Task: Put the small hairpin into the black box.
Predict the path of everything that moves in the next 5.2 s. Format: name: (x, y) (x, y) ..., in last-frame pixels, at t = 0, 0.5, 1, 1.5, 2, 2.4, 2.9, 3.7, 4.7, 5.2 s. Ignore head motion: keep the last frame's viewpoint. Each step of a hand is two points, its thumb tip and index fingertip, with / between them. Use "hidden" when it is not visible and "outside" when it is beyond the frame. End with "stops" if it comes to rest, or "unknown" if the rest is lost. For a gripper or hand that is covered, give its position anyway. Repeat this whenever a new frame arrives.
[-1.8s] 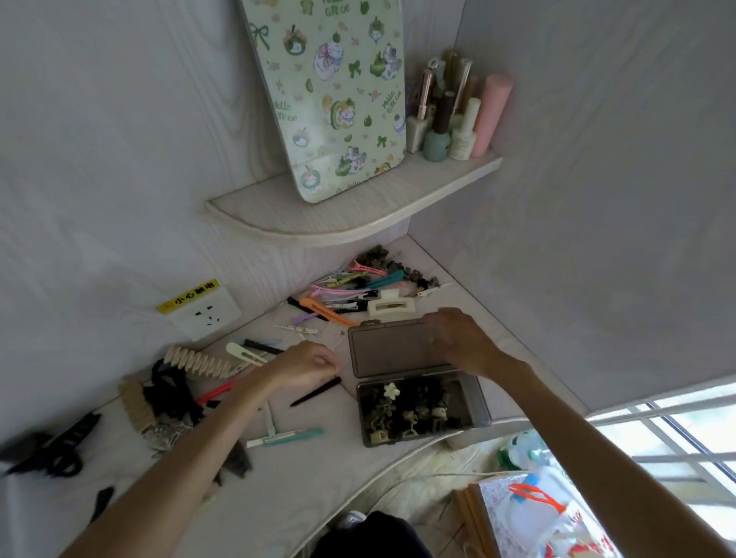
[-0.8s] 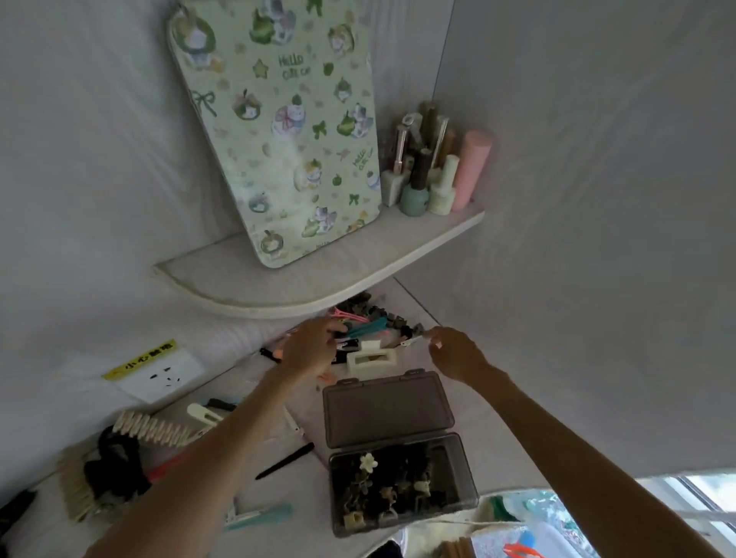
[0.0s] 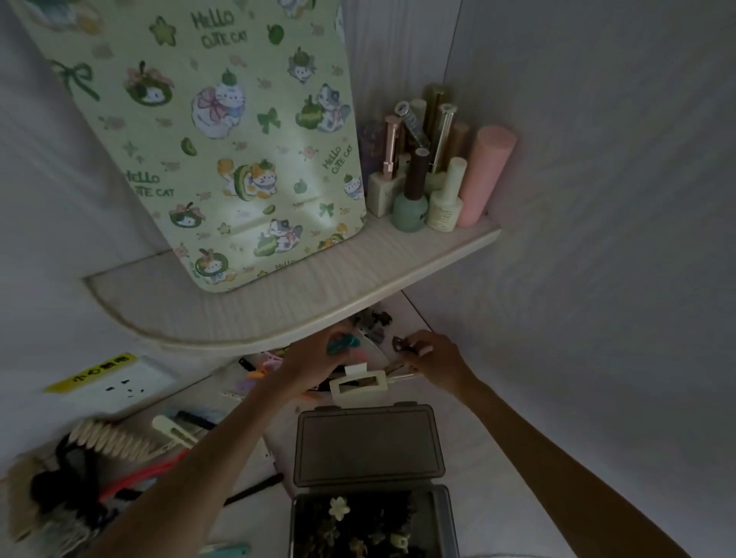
long teal hair clip: (343, 343) (341, 360) (326, 356) (326, 356) (326, 356) (326, 356) (326, 356) (346, 350) (266, 448) (266, 448)
long pink hair clip: (335, 337) (334, 340) (340, 342) (340, 342) (340, 342) (340, 342) (340, 342) (351, 341) (239, 425) (239, 425)
mini dark claw clip: (404, 344) (396, 418) hidden hidden hidden hidden hidden hidden hidden hidden
mini dark claw clip: hidden hidden hidden (368, 329) (381, 342) (380, 394) (378, 502) hidden hidden hidden
mini black claw clip: hidden hidden hidden hidden (306, 350) (293, 364) (345, 503) hidden hidden hidden
mini dark claw clip: hidden hidden hidden hidden hidden hidden hidden hidden (237, 408) (204, 410)
mini brown claw clip: hidden hidden hidden hidden hidden hidden hidden hidden (291, 402) (264, 400)
left hand: (350, 346)/(353, 331) (336, 372)/(344, 351) (286, 381)/(304, 353) (250, 384)/(263, 374) (303, 350)/(311, 337) (292, 364)/(294, 353) (344, 519)/(355, 488) (337, 337)/(340, 307) (223, 420)/(227, 413) (200, 415)/(202, 405)
right hand: (399, 354)/(400, 349) (388, 433)/(387, 421) (395, 395)/(382, 383) (364, 335)/(366, 316) (384, 346)/(377, 335) (383, 384)/(373, 384) (385, 513)/(372, 493) (362, 331)/(364, 296) (299, 393)/(292, 372) (251, 410)/(260, 400)

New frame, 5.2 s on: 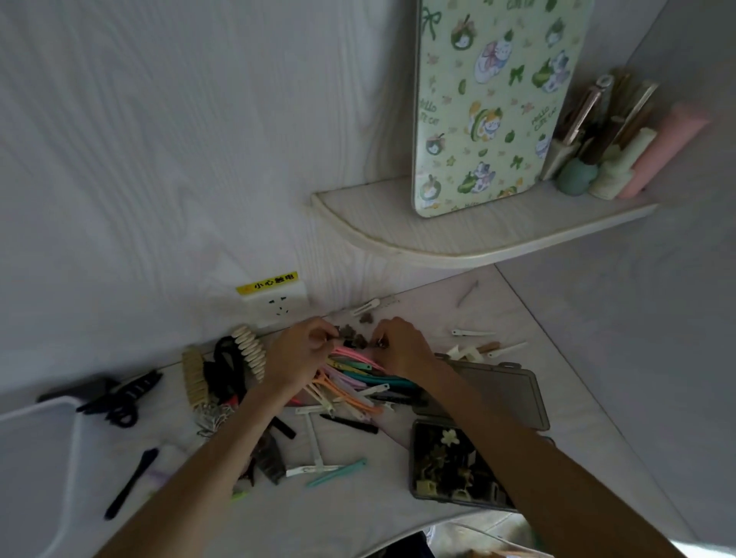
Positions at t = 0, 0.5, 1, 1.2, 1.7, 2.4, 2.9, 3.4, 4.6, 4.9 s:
black translucent hinged box: (474, 443) (474, 443) (474, 443) (474, 443) (474, 443) (474, 443) (474, 443) (474, 444) (558, 456) (546, 419)
mini dark claw clip: (339, 336) (391, 400) hidden hidden hidden hidden hidden hidden hidden hidden
mini brown claw clip: (378, 342) (468, 414) hidden hidden hidden hidden hidden hidden hidden hidden
mini brown flower claw clip: (367, 318) (367, 318) (367, 318) (367, 318) (352, 335) (431, 339) (489, 412) hidden hidden hidden
mini dark flower claw clip: hidden (343, 338) (343, 338) (343, 338) (348, 335) (353, 331) (410, 371) hidden hidden hidden
left hand: (337, 339)/(337, 332) (394, 412)/(396, 394) (381, 425)/(393, 415) (341, 402)/(354, 373) (305, 355)/(319, 350) (359, 344)/(359, 327) (416, 375)/(414, 362) (396, 404)/(407, 393) (483, 371)/(506, 346) (467, 365)/(490, 342)
right hand: (368, 347)/(374, 341) (452, 422)/(461, 413) (492, 438)/(476, 428) (421, 390)/(408, 375) (352, 339)/(355, 333) (428, 328)/(420, 326) (481, 413)/(480, 410) (512, 455)/(496, 441) (638, 516)/(635, 485) (594, 486)/(605, 460)

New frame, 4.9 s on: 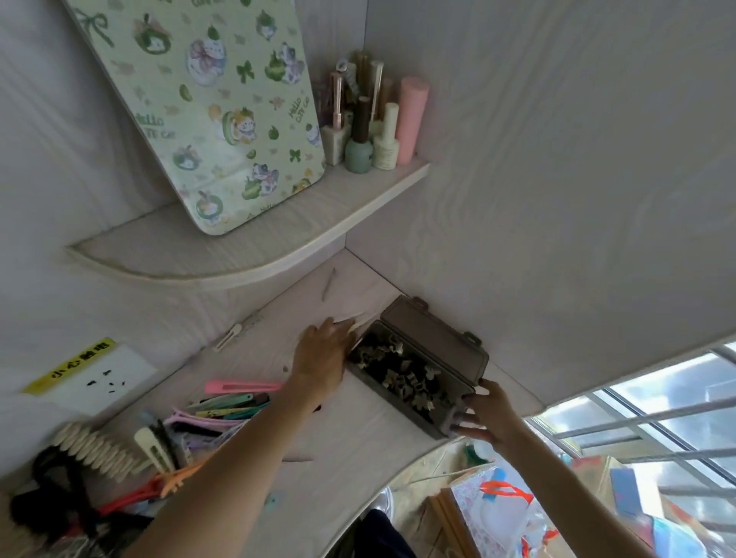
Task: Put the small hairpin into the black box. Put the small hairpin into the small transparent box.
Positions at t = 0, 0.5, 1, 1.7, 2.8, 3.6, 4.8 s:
black translucent hinged box: (416, 370) (343, 318) (327, 312) (344, 312) hidden hidden hidden
left hand: (344, 351)/(358, 321) (274, 377)/(289, 356) (258, 331)/(266, 303) (282, 347)/(282, 311) outside outside outside
right hand: (466, 407)/(470, 380) (389, 326)/(405, 310) (350, 349)/(356, 344) (359, 362)/(369, 357) outside outside outside

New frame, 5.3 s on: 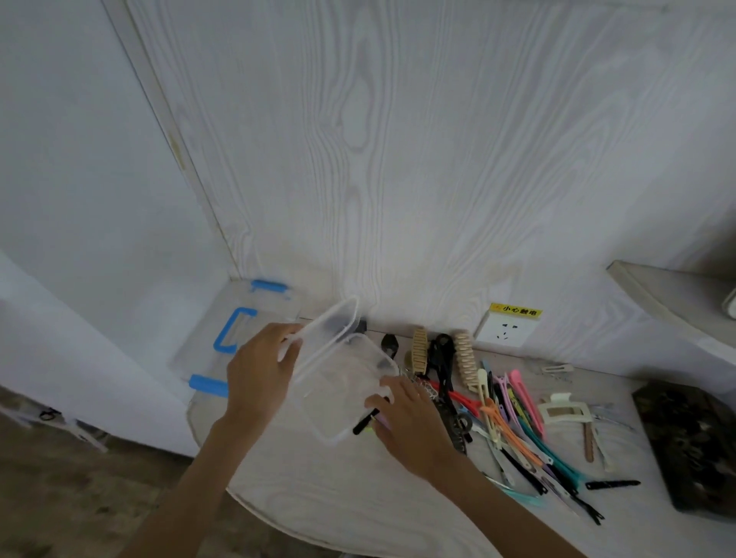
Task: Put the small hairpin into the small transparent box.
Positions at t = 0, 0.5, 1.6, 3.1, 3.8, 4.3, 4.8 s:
small transparent box: (343, 389) (369, 374) (390, 536) stops
small clear white-rimmed lid: (320, 336) (368, 312) (395, 409) stops
lime green hair clip: (416, 448) (416, 448) (394, 526) (381, 482) stops
lilac hair clip: (415, 438) (415, 438) (424, 495) (409, 437) stops
large gray looped claw clip: (452, 423) hidden hidden (458, 424) (422, 398) (307, 352) (323, 364)
left hand: (298, 340)/(297, 327) (335, 290)/(332, 281) (375, 431)/(377, 417) (423, 428)/(418, 422) (415, 412)/(413, 405) (305, 365)/(291, 366) (325, 366)/(314, 373)
right hand: (373, 424)/(368, 408) (375, 399)/(375, 402) (416, 456)/(409, 444) (475, 432)/(472, 408) (468, 410)/(474, 401) (457, 406)/(468, 391) (465, 410)/(476, 420)

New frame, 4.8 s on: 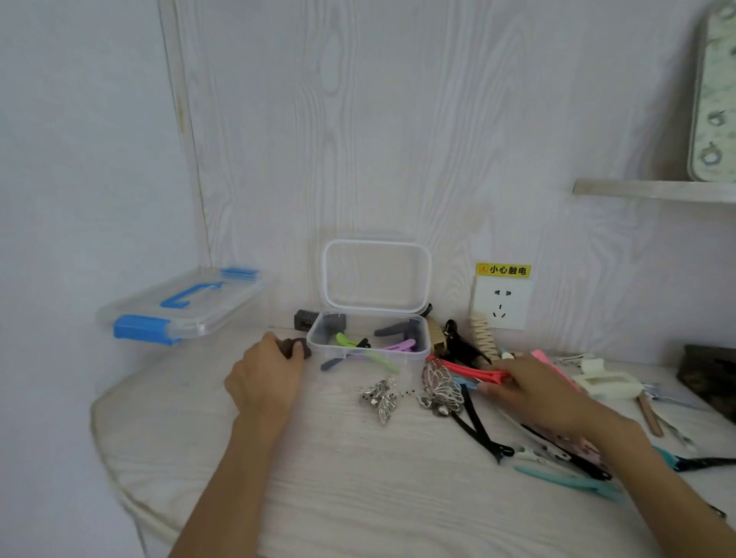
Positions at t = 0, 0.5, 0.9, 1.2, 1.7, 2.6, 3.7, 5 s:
red hair clip: (471, 372) (483, 335) (407, 300) (371, 359) stops
small light blue hair clip: (465, 382) (477, 366) (405, 331) (373, 338) hidden hidden hidden hidden
long cream hair clip: hidden hidden hidden hidden (501, 395) (524, 343) (381, 374) (381, 374)
orange hair clip: (576, 421) (576, 421) (576, 421) (576, 421) (576, 421) (576, 421) (576, 421) (536, 382)
mint green hair clip: (569, 482) (569, 482) (569, 482) (569, 482) (569, 482) (569, 482) (569, 482) (462, 361)
black sectioning hair clip: (482, 437) (482, 437) (482, 437) (482, 437) (482, 437) (501, 419) hidden hidden
left hand: (293, 339)/(279, 355) (457, 334)/(455, 299) (377, 299)/(384, 293) (334, 313)/(343, 305) (461, 394)/(475, 384) (482, 413)/(501, 400) (479, 372)/(496, 365) (469, 367)/(479, 360)
right hand: (473, 383)/(490, 397) (488, 353)/(474, 341) (411, 309)/(407, 305) (366, 324)/(364, 317) (493, 386)/(482, 382) (514, 349)/(530, 348) (551, 375)/(541, 368) (528, 382)/(522, 402)

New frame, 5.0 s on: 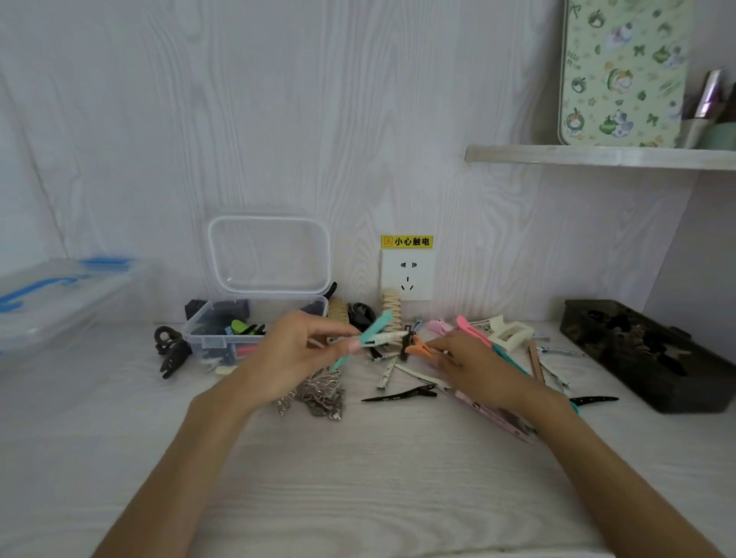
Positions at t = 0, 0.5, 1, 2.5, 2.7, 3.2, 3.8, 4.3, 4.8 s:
orange hair clip: (423, 350) (354, 284) (253, 341) (253, 341) (253, 341) (253, 341) (253, 341) (253, 341) hidden
mint green hair clip: (363, 337) (283, 267) (273, 288) hidden hidden hidden hidden hidden hidden
slim black hair clip: (400, 395) (400, 395) (400, 395) (365, 301) (292, 275) (255, 285) (291, 323) stops
purple and black hair clip bunch: hidden (415, 358) hidden (424, 344) (397, 306) (279, 327) hidden hidden hidden
thin dark hair clip: hidden hidden hidden hidden hidden hidden (406, 350) (404, 369) (320, 268)
left hand: (364, 343)/(375, 334) (257, 278)/(263, 261) (240, 294)/(249, 280) (348, 310)/(359, 293) (275, 282)/(285, 266) (239, 291)/(250, 277) (396, 366)/(405, 346) (405, 378)/(396, 373) (234, 267)/(233, 269)
right hand: (431, 350)/(428, 370) (373, 268)/(350, 272) (293, 305)/(281, 293) (438, 346)/(440, 366) (410, 314)/(403, 325) (309, 302)/(294, 286) (404, 355)/(395, 339) (415, 375)/(410, 371) (337, 279)/(335, 273)

